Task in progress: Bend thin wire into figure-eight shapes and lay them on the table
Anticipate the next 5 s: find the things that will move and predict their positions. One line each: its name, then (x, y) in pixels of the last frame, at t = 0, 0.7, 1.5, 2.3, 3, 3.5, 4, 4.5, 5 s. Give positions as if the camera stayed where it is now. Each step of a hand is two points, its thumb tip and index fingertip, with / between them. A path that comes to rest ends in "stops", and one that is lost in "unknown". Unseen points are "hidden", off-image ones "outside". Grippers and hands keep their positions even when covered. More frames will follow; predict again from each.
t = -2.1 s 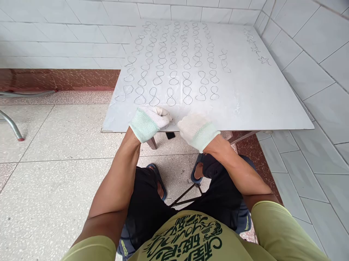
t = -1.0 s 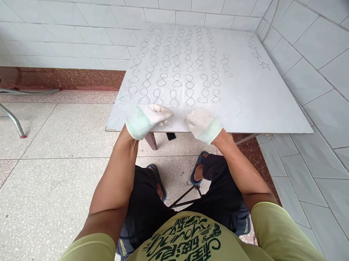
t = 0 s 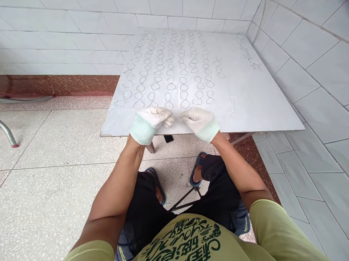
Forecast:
thin wire piece bent into a star: (177, 116) (177, 113) (169, 115) (174, 119) (175, 120) (176, 113) (176, 116) (176, 111) (175, 112)
left hand: (173, 112)/(172, 116) (174, 111)/(173, 109) (159, 101)/(163, 110) (170, 105)/(171, 116) (170, 99)/(172, 113) (164, 97)/(169, 109) unknown
right hand: (180, 116)/(178, 125) (180, 114)/(181, 125) (172, 120)/(172, 127) (173, 121)/(177, 127) (175, 120)/(178, 126) (177, 118)/(183, 124) (177, 122)/(181, 128) (178, 116)/(177, 122) (182, 114)/(179, 121)

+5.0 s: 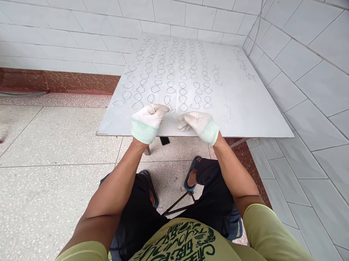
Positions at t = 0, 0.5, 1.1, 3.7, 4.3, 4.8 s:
thin wire piece bent into a star: (174, 115) (174, 119) (175, 115) (261, 80) (253, 79) (253, 79)
left hand: (163, 108)/(167, 114) (166, 108)/(167, 116) (169, 101)/(169, 117) (165, 110)/(168, 118) unknown
right hand: (181, 116)/(177, 123) (173, 127)/(176, 131) (180, 121)/(181, 126) (258, 83)/(255, 84) (215, 88)/(218, 89) (222, 83)/(221, 88)

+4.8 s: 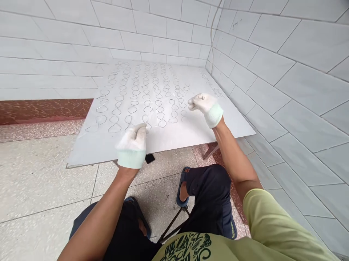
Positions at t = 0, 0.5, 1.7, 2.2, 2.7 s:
thin wire piece: (187, 104) (148, 130) (150, 138) (148, 134) (148, 134)
left hand: (143, 128)/(147, 126) (138, 129)/(145, 138) (131, 132)/(123, 120) (143, 137)/(148, 146) (140, 136)/(146, 142)
right hand: (192, 101)/(192, 104) (149, 123)/(156, 127) (157, 129)/(159, 136) (151, 123)/(151, 136) (154, 134)/(154, 143)

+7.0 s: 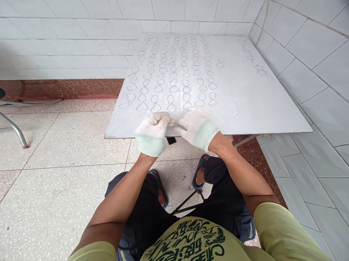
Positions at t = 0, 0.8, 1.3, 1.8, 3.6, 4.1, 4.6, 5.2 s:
left hand: (168, 116)/(172, 121) (175, 120)/(179, 126) (176, 122)/(178, 129) (173, 120)/(176, 126) unknown
right hand: (171, 128)/(179, 135) (180, 115)/(183, 122) (177, 120)/(180, 125) (178, 118)/(179, 122) (176, 120)/(181, 129) (177, 117)/(179, 124) (180, 114)/(182, 121) (178, 125)/(184, 129)

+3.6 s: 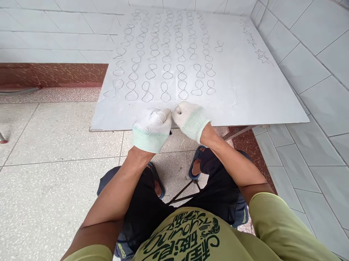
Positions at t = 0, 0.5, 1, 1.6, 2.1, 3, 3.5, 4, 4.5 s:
right hand: (171, 110)/(176, 120) (171, 106)/(173, 115) (174, 103)/(177, 111) (172, 115)/(180, 120) unknown

